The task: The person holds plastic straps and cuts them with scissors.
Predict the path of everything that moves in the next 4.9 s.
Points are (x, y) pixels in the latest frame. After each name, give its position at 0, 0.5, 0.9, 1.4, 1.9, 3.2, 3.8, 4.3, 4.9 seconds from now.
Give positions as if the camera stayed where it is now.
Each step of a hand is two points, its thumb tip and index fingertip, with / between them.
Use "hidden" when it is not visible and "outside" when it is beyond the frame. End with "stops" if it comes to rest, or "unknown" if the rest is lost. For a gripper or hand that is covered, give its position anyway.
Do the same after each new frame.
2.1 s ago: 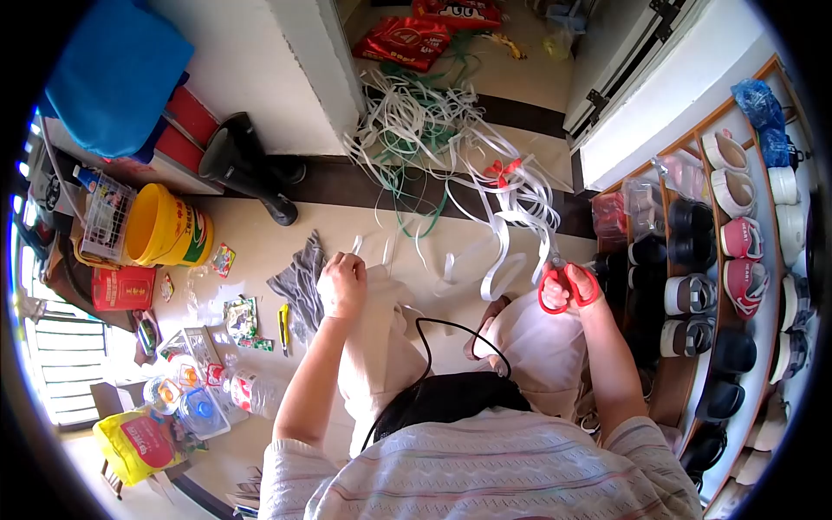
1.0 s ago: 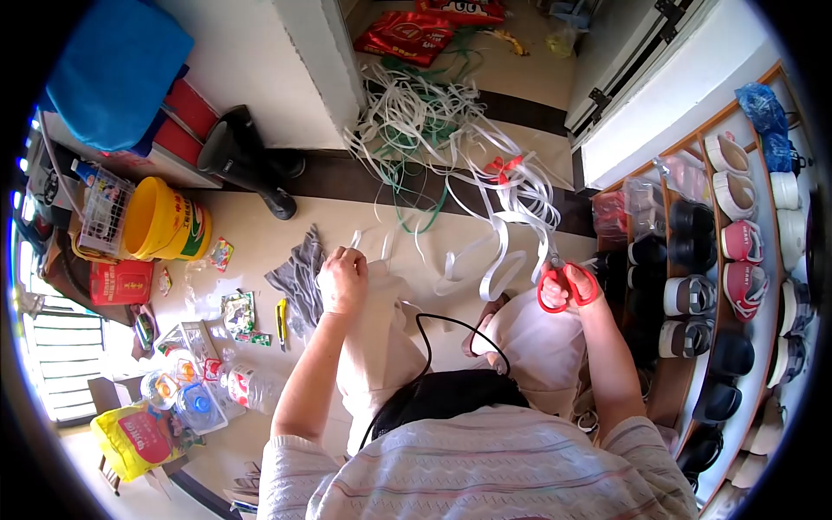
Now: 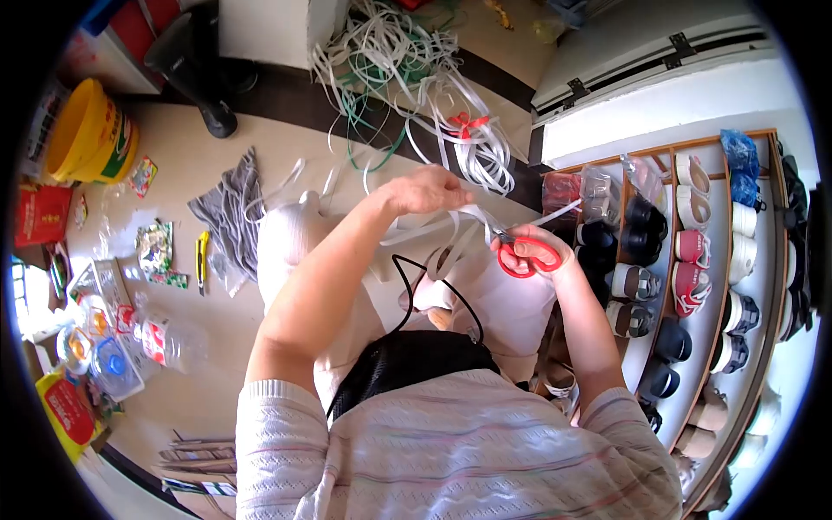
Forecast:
long white plastic strap: (473, 212) (470, 232) (466, 229) (465, 223) (463, 227) (465, 223) (466, 205) (473, 214) (470, 205)
left hand: (474, 200)/(455, 202) (463, 229)/(456, 229) (456, 226)/(448, 224) (452, 224)/(455, 218) (449, 228)/(452, 222) (453, 217)/(443, 217) (451, 191)/(447, 193) (465, 204)/(463, 202) (467, 201)/(466, 201)
right hand: (519, 247)/(497, 250) (512, 269)/(500, 264) (499, 264)/(490, 256) (502, 264)/(494, 252) (497, 272)/(495, 260) (496, 267)/(497, 258) (505, 263)/(507, 254) (497, 263)/(494, 258) (492, 258)/(492, 253)

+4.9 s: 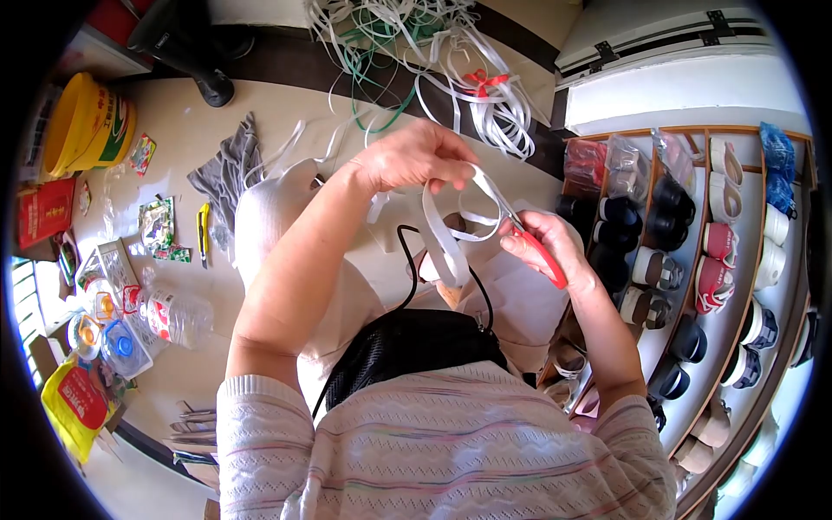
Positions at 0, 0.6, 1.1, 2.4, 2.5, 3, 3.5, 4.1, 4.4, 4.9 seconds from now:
red-handled scissors: (525, 237) (528, 237) (523, 237) (523, 246) (524, 245) (525, 246) (522, 248) (516, 255) (515, 252) (521, 244)
long white plastic strap: (478, 178) (481, 185) (476, 190) (474, 202) (473, 199) (470, 199) (468, 198) (474, 195) (466, 191) (470, 197)
left hand: (474, 174)/(473, 174) (468, 178)/(462, 180) (464, 180)/(456, 183) (454, 197)/(450, 201) (453, 193)/(449, 196) (446, 194)/(439, 199) (449, 195)/(437, 201) (447, 186)/(436, 187) (447, 186)/(440, 183) (453, 193)/(441, 194)
right hand: (502, 243)/(503, 235) (505, 245)/(509, 238) (502, 247)/(509, 236) (502, 258)/(511, 238) (505, 257)/(513, 238) (502, 256)/(512, 236) (501, 258)/(517, 242) (497, 259)/(521, 237) (493, 258)/(508, 236) (498, 251)/(503, 244)

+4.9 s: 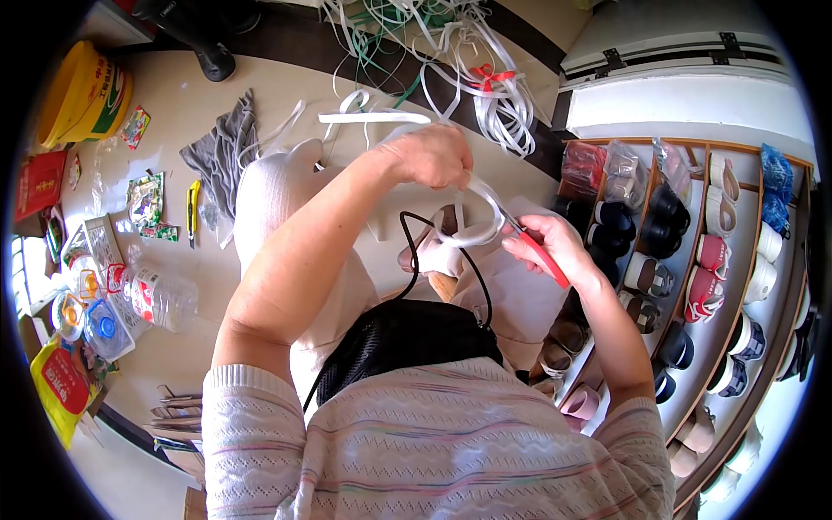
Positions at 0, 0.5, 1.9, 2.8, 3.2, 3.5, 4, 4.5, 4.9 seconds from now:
long white plastic strap: (480, 188) (466, 192) (475, 187) (485, 201) (484, 201) (486, 201) (485, 201) (490, 199) (495, 204)
left hand: (463, 183)/(450, 183) (437, 181)/(423, 185) (454, 176)/(443, 173) (466, 190)/(457, 186) (467, 192)/(459, 186) (471, 191)/(463, 186) (465, 188)/(454, 185) (472, 187)/(464, 183) (474, 195)/(469, 187)
right hand: (504, 245)/(507, 238) (506, 255)/(516, 230) (517, 251)/(537, 224) (509, 257)/(522, 236) (502, 252)/(515, 233) (504, 250)/(518, 238) (504, 254)/(513, 239) (510, 245)/(524, 231) (525, 248)/(549, 224)

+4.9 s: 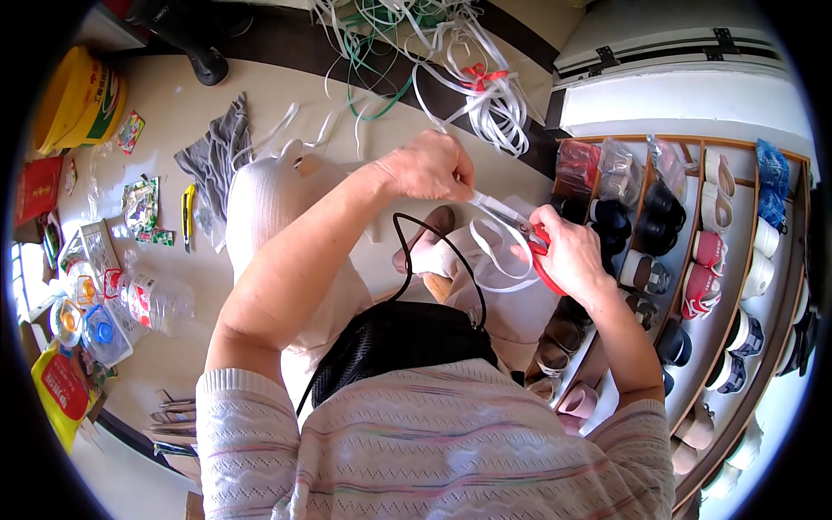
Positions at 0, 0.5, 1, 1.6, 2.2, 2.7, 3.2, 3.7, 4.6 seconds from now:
long white plastic strap: (486, 204) (482, 201) (478, 202) (486, 198) (473, 191) (480, 194) (468, 188) stops
left hand: (464, 195)/(460, 187) (457, 187)/(460, 181) (458, 184)/(457, 179) (470, 190)/(463, 188) (455, 181)/(445, 175) (464, 186)/(454, 179) (449, 179)/(438, 170) (455, 189)/(448, 180) (448, 187)/(440, 179)
right hand: (517, 247)/(541, 223) (509, 251)/(527, 229) (505, 243)/(507, 234) (513, 246)/(500, 226) (512, 246)/(509, 231) (516, 240)/(511, 227) (513, 240)/(505, 225) (513, 239)/(505, 225) (510, 239)/(507, 217)

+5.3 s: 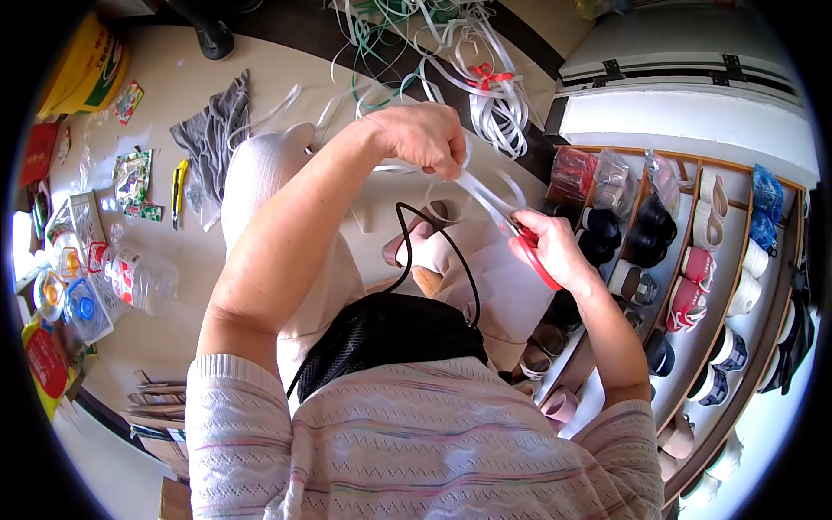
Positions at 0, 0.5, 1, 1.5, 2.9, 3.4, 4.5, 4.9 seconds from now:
long white plastic strap: (473, 188) (471, 182) (472, 190) (473, 193) (473, 193) (458, 176) (451, 89) (445, 84)
left hand: (455, 178)/(442, 173) (451, 170)/(437, 168) (452, 182)/(441, 176) (453, 183)/(443, 177) (452, 183)/(442, 175) (459, 142)/(465, 132) (447, 51)/(467, 61) (458, 58)/(467, 85)
right hand: (516, 241)/(510, 224) (520, 240)/(513, 226) (512, 244)/(508, 231) (512, 259)/(518, 223) (495, 253)/(506, 231) (499, 250)/(513, 220) (507, 242)/(523, 221) (502, 243)/(516, 225)

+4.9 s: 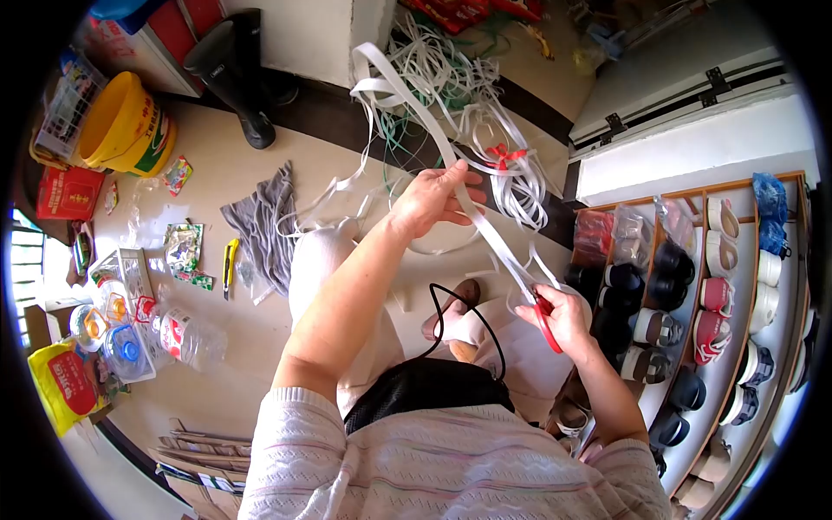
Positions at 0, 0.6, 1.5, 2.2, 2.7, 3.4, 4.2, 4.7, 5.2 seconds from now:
red-handled scissors: (538, 311) (537, 313) (528, 301) (526, 301) (526, 300) (528, 306) (522, 273) (519, 268) (517, 266)
long white plastic strap: (459, 185) (482, 211) (471, 199) (484, 201) (477, 198) (473, 196) (471, 185) (464, 192) (465, 193)
left hand: (465, 164)/(477, 182) (479, 202)/(476, 202) (487, 214)/(483, 212) (490, 194)/(483, 201) (493, 207)/(488, 213) (482, 181)/(477, 195) (488, 182)/(482, 198) (469, 170)/(462, 185) (475, 174)/(466, 190)
right hand: (519, 312)/(530, 295) (513, 311)/(519, 295) (503, 295)/(508, 285) (503, 291)/(505, 288) (502, 292)/(505, 289) (504, 298)/(506, 292) (500, 266)/(501, 270) (492, 263)/(497, 265) (490, 262)/(491, 258)

